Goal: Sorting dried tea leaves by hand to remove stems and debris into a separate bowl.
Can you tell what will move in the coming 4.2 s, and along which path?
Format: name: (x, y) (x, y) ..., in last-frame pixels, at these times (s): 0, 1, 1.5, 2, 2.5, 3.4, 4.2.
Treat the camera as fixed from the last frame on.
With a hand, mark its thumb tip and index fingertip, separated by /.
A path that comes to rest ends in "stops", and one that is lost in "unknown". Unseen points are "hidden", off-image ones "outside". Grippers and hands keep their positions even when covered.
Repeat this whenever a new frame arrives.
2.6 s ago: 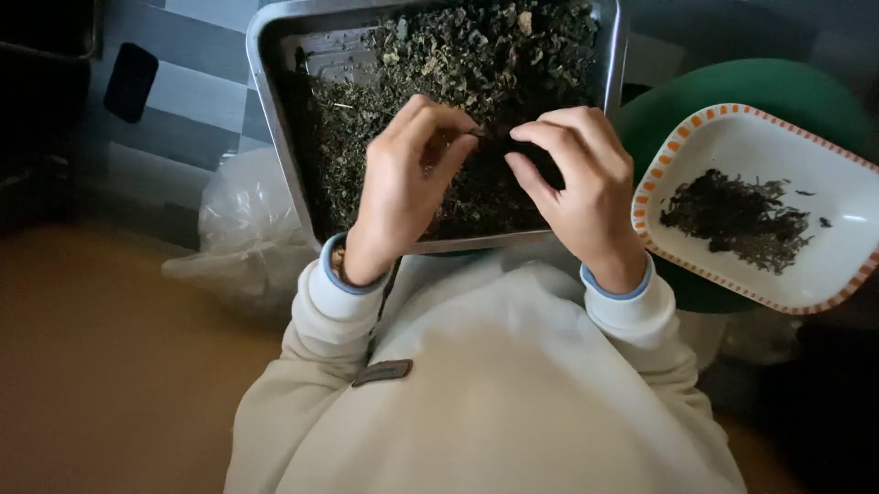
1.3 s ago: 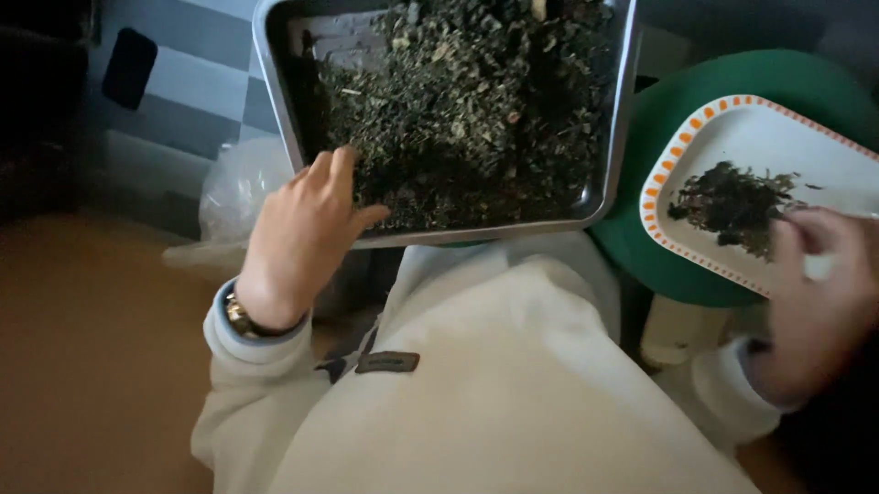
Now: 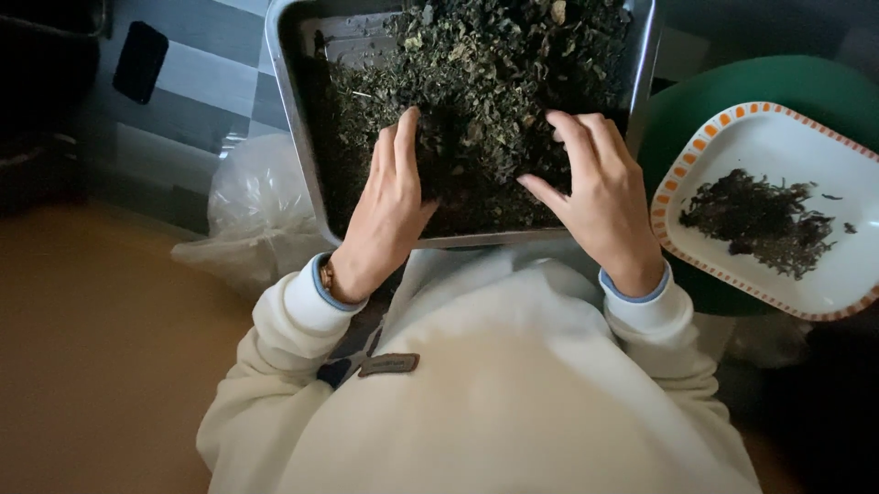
left hand: (428, 198)/(413, 112) (494, 172)/(483, 84) (447, 132)/(464, 118) (457, 136)/(460, 126) (490, 138)/(499, 91) (477, 166)/(473, 134) (498, 138)/(506, 124)
right hand: (529, 174)/(549, 119) (538, 163)/(554, 116) (550, 136)/(557, 113) (538, 107)/(555, 95) (535, 94)/(543, 74) (521, 104)/(523, 100) (517, 126)/(514, 125)

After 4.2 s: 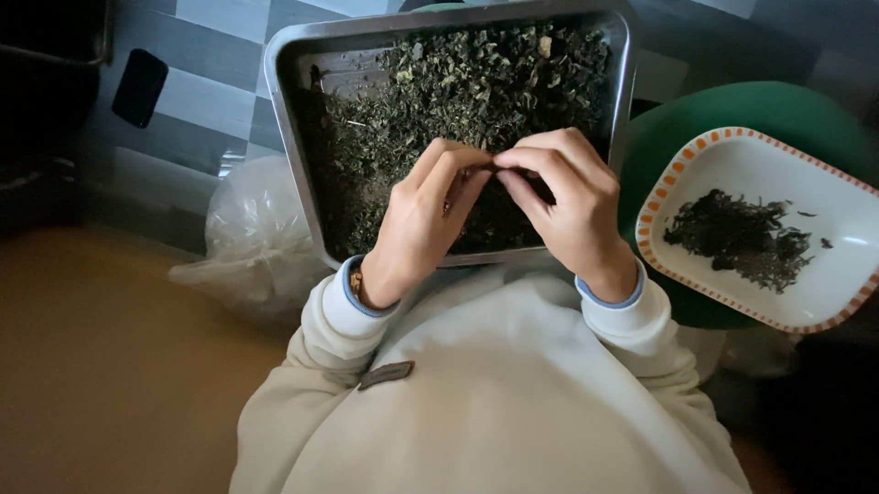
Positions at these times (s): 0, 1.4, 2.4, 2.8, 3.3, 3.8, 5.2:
small dark tea stem: (493, 166) (509, 198) hidden hidden hidden hidden hidden
left hand: (486, 169)/(492, 156) (498, 202)/(513, 190) (422, 141)/(423, 143) (448, 89)/(436, 74) (447, 98)/(436, 82) (445, 89)/(439, 91) (497, 222)/(494, 205)
right hand: (503, 158)/(500, 158) (518, 181)/(506, 180) (702, 199)/(698, 210) (750, 214)/(743, 216) (691, 209)/(687, 213) (677, 213)/(669, 215) (523, 213)/(526, 206)

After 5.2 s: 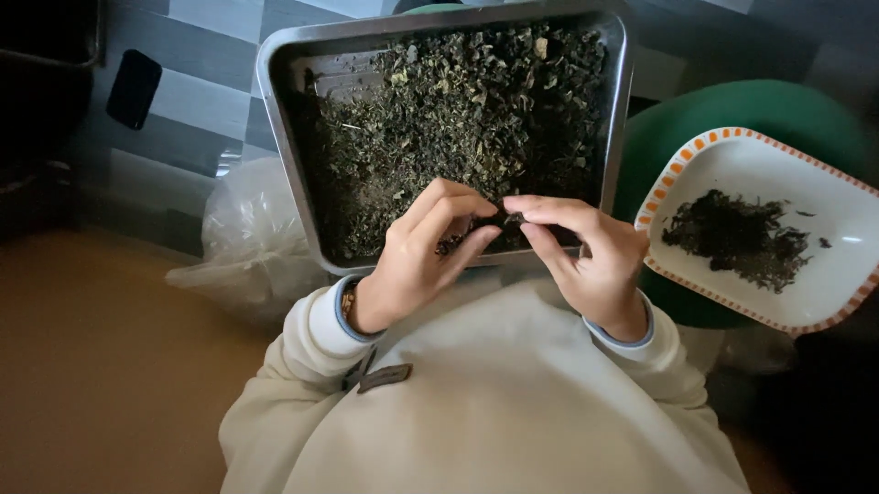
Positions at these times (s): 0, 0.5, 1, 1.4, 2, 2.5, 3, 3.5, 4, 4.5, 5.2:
dark tea leaf fragment: hidden hidden hidden hidden hidden hidden (445, 175) (477, 179) (484, 182) (507, 180) (792, 237)
left hand: (495, 227)/(491, 210) (497, 229)/(499, 215) (502, 254)/(489, 245) (384, 167)/(364, 149) (378, 133)/(381, 126) (384, 136)/(383, 117) (444, 183)/(451, 161) (467, 182)/(479, 164) (471, 190)/(485, 174) (474, 195)/(499, 182) (433, 171)/(434, 163)
right hand: (521, 218)/(524, 212) (512, 219)/(514, 222) (760, 212)/(743, 210) (672, 194)/(675, 183) (624, 199)/(626, 195) (614, 207)/(619, 200) (496, 194)/(501, 168) (483, 180)/(486, 166) (486, 179)/(484, 170) (509, 180)/(515, 169) (814, 240)/(813, 237)

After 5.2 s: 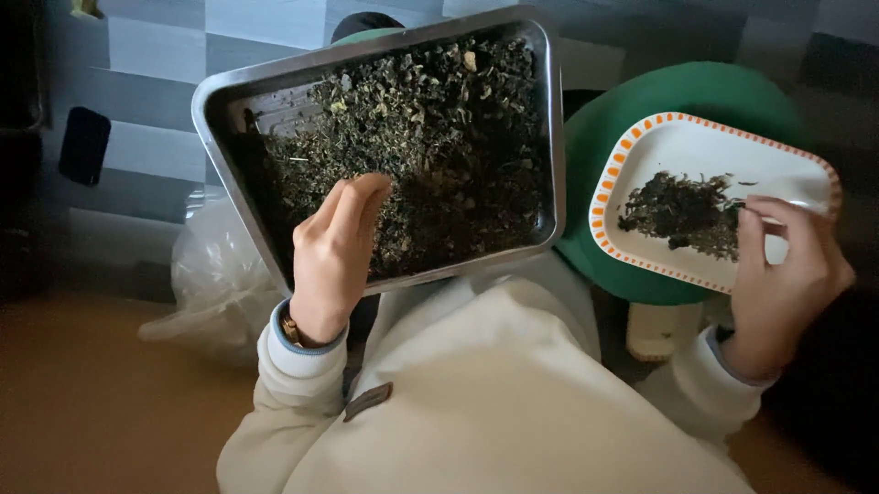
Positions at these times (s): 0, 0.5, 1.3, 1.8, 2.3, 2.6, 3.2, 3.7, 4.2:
left hand: (384, 192)/(383, 184) (365, 193)/(396, 180) (406, 195)/(395, 189) (411, 202)/(397, 199) (412, 203)/(399, 199) (413, 204)/(400, 201) (355, 184)/(339, 180) (345, 157)/(354, 142) (351, 159)/(353, 143)
right hand: (756, 207)/(754, 205) (539, 157)/(531, 154) (467, 145)/(461, 135) (439, 150)/(440, 152) (437, 155)/(436, 153) (441, 155)/(439, 153) (706, 199)/(700, 196) (617, 188)/(621, 184) (610, 194)/(613, 186)

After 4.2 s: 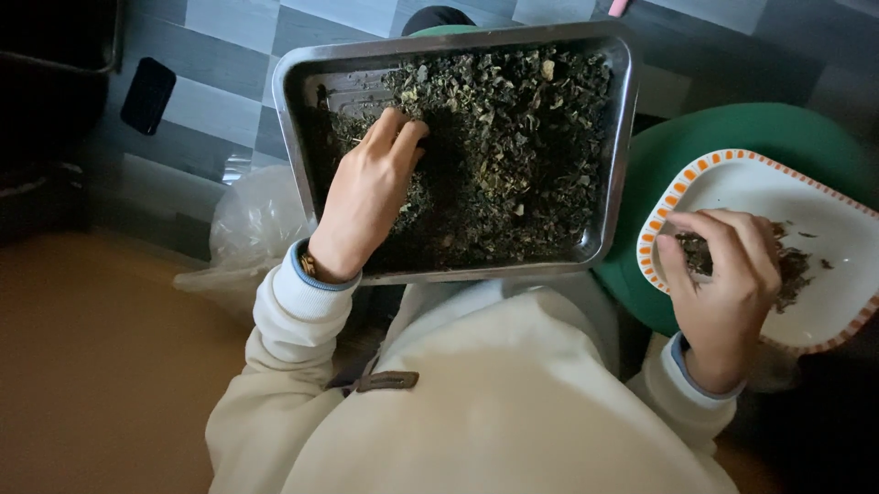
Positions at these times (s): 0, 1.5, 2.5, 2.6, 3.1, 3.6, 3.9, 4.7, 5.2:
left hand: (413, 148)/(419, 134) (517, 224)/(526, 210) (455, 230)/(432, 229) (432, 243)/(397, 228) (460, 240)/(435, 225) (476, 209)/(474, 166) (495, 196)/(490, 149) (484, 179)/(491, 158) (462, 186)/(462, 178)
right hand: (669, 223)/(675, 216) (522, 219)/(513, 196) (755, 246)/(761, 239) (778, 260)/(797, 242) (523, 235)/(546, 180) (506, 202)/(515, 160) (509, 180)/(516, 147) (548, 174)/(538, 168) (544, 153)/(542, 153)

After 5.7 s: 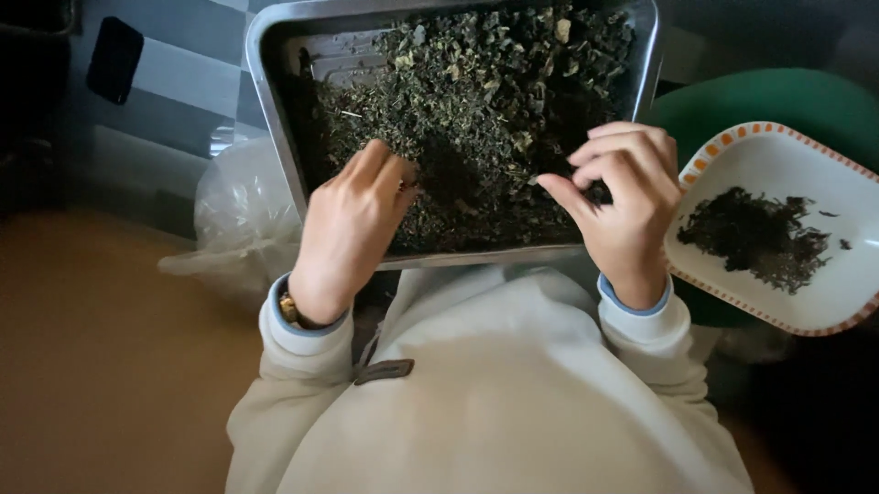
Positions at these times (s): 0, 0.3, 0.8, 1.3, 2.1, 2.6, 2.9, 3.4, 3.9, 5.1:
small dark bit of tea debris: hidden hidden hidden hidden (475, 211) (507, 232) hidden hidden hidden hidden
left hand: (410, 188)/(403, 181) (423, 192)/(416, 183) (454, 197)/(439, 189) (458, 193)/(451, 188) (472, 215)/(480, 205) (506, 235)/(507, 231) (518, 259)/(510, 257) (377, 150)/(371, 160) (408, 151)/(409, 162) (433, 173)/(430, 178)
right hand: (538, 162)/(583, 185) (556, 156)/(560, 159) (544, 170)/(575, 182) (544, 174)/(562, 183) (506, 222)/(520, 218) (505, 224)/(511, 229) (576, 230)/(584, 235) (828, 253)/(830, 251) (720, 215)/(729, 221) (569, 150)/(581, 142)

